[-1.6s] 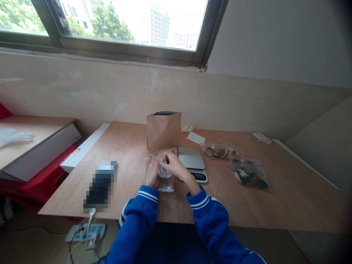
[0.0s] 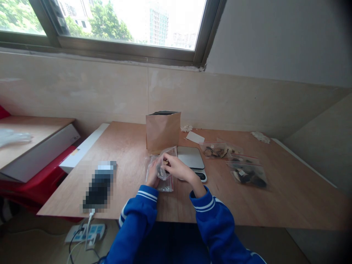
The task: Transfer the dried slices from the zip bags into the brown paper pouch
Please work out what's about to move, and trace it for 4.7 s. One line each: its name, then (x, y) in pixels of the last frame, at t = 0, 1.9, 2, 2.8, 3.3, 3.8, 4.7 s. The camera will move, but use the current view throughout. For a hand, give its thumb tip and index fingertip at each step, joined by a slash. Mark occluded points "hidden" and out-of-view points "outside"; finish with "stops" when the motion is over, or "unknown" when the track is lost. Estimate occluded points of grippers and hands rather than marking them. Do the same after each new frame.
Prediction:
dark dried slices: (166, 163) (166, 165) (166, 166) hidden hidden (164, 170) (172, 152)
left hand: (163, 159)/(163, 158) (155, 157)/(155, 161) (155, 157)/(155, 161) (153, 158)/(155, 161) (151, 158)/(153, 163) (150, 158)/(152, 162) (142, 158)/(145, 163)
right hand: (163, 166)/(161, 165) (159, 165)/(159, 164) (158, 168)/(158, 167) (155, 169)/(154, 167) (157, 168)/(156, 169) (163, 165)/(164, 165) (169, 154)/(168, 146)

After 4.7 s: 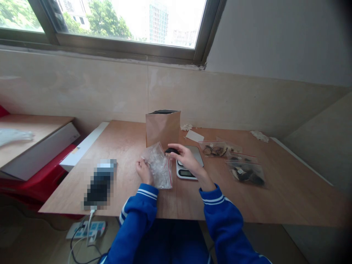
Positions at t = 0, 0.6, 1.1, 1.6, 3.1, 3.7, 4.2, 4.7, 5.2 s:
clear zip bag: (156, 162) (156, 160) (156, 161) (158, 160) (159, 163) (171, 167) (169, 168) (162, 172) (161, 170)
dark dried slices: (172, 151) (169, 108) hidden hidden hidden hidden hidden hidden hidden
left hand: (142, 156)/(145, 162) (143, 156)/(146, 161) (144, 156)/(147, 160) (146, 156)/(149, 159) (147, 155)/(151, 160) (160, 158)/(159, 162) (150, 160)/(152, 164) (150, 168)/(142, 164) (169, 180)/(161, 168)
right hand: (169, 153)/(167, 145) (168, 109)/(163, 106) (171, 119)/(166, 119) unknown

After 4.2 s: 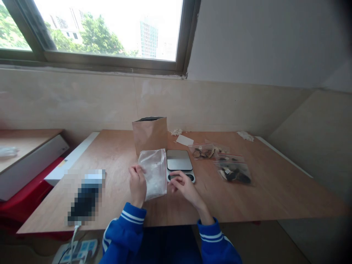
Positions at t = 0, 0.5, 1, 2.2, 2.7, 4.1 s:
clear zip bag: (153, 173) (149, 178) (148, 176) (138, 184) stops
clear zip bag with dried slices: (234, 172) (234, 172) (235, 174) (165, 174) (166, 179) (156, 163)
dark and pale dried slices: (232, 175) (232, 175) (232, 178) hidden hidden (152, 167)
left hand: (138, 166)/(140, 170) (139, 175)/(131, 171) (159, 185)/(151, 174) (165, 177)/(170, 181) (169, 180)/(171, 189) (148, 157)/(156, 162)
right hand: (173, 178)/(172, 175) (219, 176)/(225, 170) (227, 179)/(226, 179) (171, 182)/(167, 176) (171, 184)/(167, 182) (172, 158)/(170, 156)

